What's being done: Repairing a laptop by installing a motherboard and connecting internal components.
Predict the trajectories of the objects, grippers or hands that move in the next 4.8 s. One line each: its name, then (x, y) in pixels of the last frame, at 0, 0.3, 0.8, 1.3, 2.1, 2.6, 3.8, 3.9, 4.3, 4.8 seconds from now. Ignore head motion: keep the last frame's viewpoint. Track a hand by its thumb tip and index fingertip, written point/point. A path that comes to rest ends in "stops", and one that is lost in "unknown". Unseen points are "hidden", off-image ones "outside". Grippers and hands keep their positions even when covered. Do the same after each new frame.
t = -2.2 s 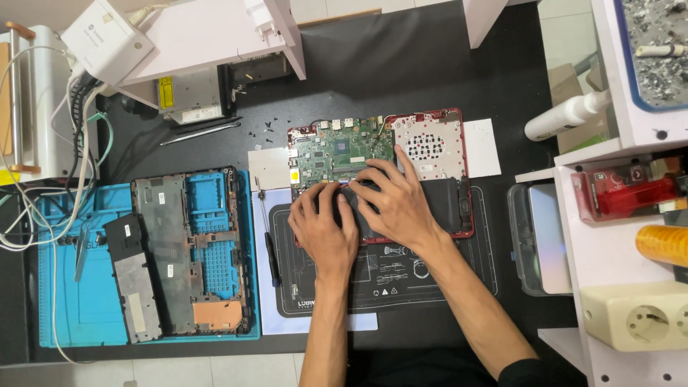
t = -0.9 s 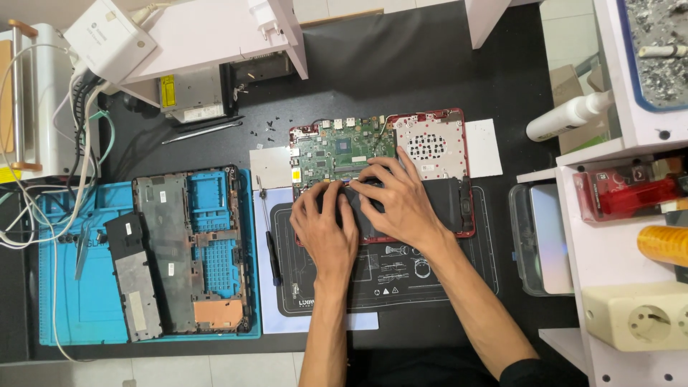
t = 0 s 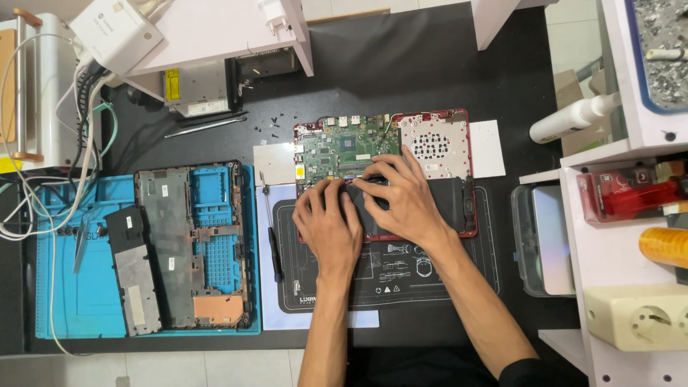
left hand: (345, 197)/(339, 182) (346, 196)/(341, 182) (346, 197)/(342, 180) (345, 197)/(342, 180) (400, 193)/(394, 176) (397, 196)/(394, 184) (398, 194)/(393, 177) (398, 194)/(394, 178) (396, 193)/(394, 177) (390, 192)/(388, 180)
right hand: (368, 196)/(355, 184) (368, 195)/(356, 184) (368, 195)/(356, 183) (374, 193)/(360, 180) (405, 183)/(402, 168) (404, 188)/(403, 170) (404, 192)/(401, 178) (405, 191)/(401, 178) (408, 188)/(404, 177) (410, 186)/(410, 173)

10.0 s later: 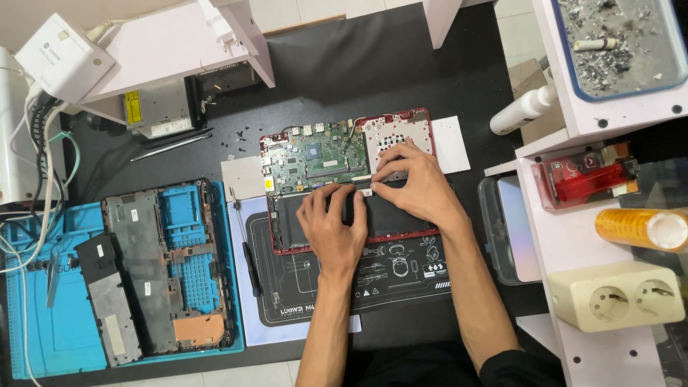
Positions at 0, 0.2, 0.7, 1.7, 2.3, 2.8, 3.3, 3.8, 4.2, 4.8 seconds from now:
left hand: (359, 195)/(350, 187) (359, 195)/(350, 187) (362, 197)/(355, 187) (339, 206)/(339, 189) (337, 209)/(337, 192) (351, 208)/(344, 191) (347, 206)/(343, 195) (344, 207)/(344, 195) (306, 220)/(307, 201) (283, 238)/(274, 219)
right hand: (377, 187)/(376, 179) (377, 186)/(376, 179) (377, 198)/(378, 183) (392, 183)/(379, 176) (393, 184)/(384, 174) (386, 211)/(386, 185) (383, 213)/(387, 183) (380, 211)/(386, 184) (394, 249)/(390, 176) (394, 245)/(388, 187)

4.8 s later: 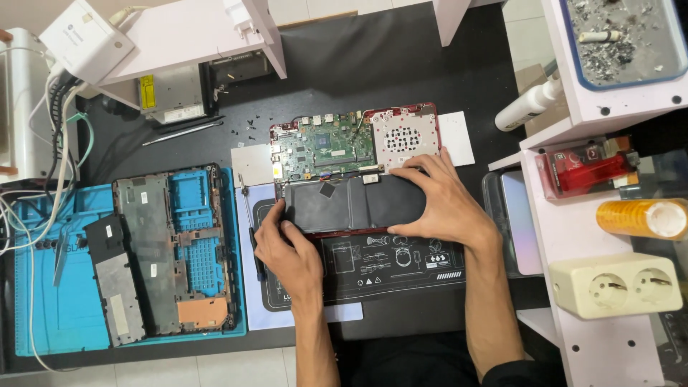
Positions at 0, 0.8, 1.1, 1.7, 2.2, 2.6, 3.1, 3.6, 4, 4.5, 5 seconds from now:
left hand: (287, 223)/(280, 203) (291, 218)/(277, 202) (294, 218)/(282, 203) (302, 217)/(293, 204) (311, 208)/(296, 191) (330, 195)/(320, 177) (327, 191)/(323, 175) (326, 186)/(325, 178) (327, 188)/(326, 175) (306, 199)/(295, 184) (297, 206)/(290, 191)
right hand: (397, 233)/(393, 175) (388, 239)/(387, 183) (393, 229)/(392, 176) (395, 228)/(390, 177) (393, 229)/(387, 170) (395, 229)/(388, 177) (394, 228)/(389, 177) (395, 230)/(389, 177) (427, 221)/(438, 159) (421, 222)/(431, 167) (338, 203)/(338, 171)

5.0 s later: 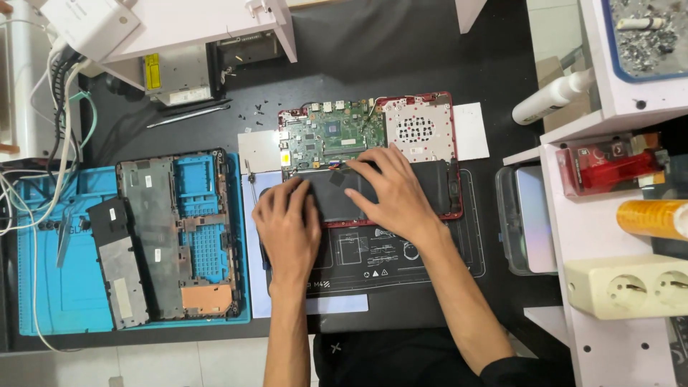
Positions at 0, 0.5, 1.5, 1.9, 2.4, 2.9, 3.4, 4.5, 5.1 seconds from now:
left hand: (307, 198)/(300, 182) (333, 183)/(331, 163) (332, 183)/(327, 164) stops

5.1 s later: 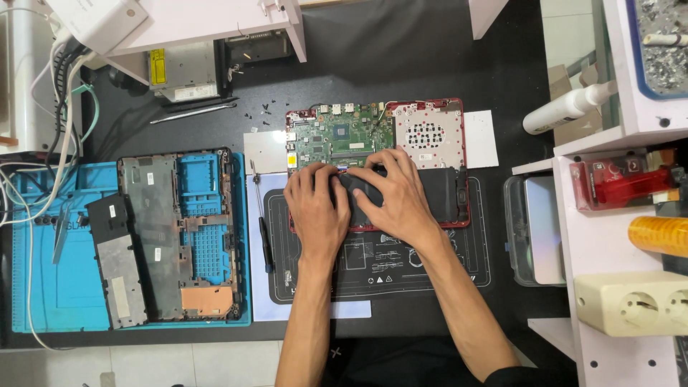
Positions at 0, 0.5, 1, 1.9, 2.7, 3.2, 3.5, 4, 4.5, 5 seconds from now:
left hand: (336, 181)/(334, 169) (336, 180)/(333, 169) (336, 180)/(333, 170) (335, 180)/(333, 170) (336, 180)/(333, 168) (336, 180)/(333, 169) (334, 184)/(335, 168) (336, 181)/(333, 168) (335, 182)/(334, 167) (270, 190)/(268, 174)

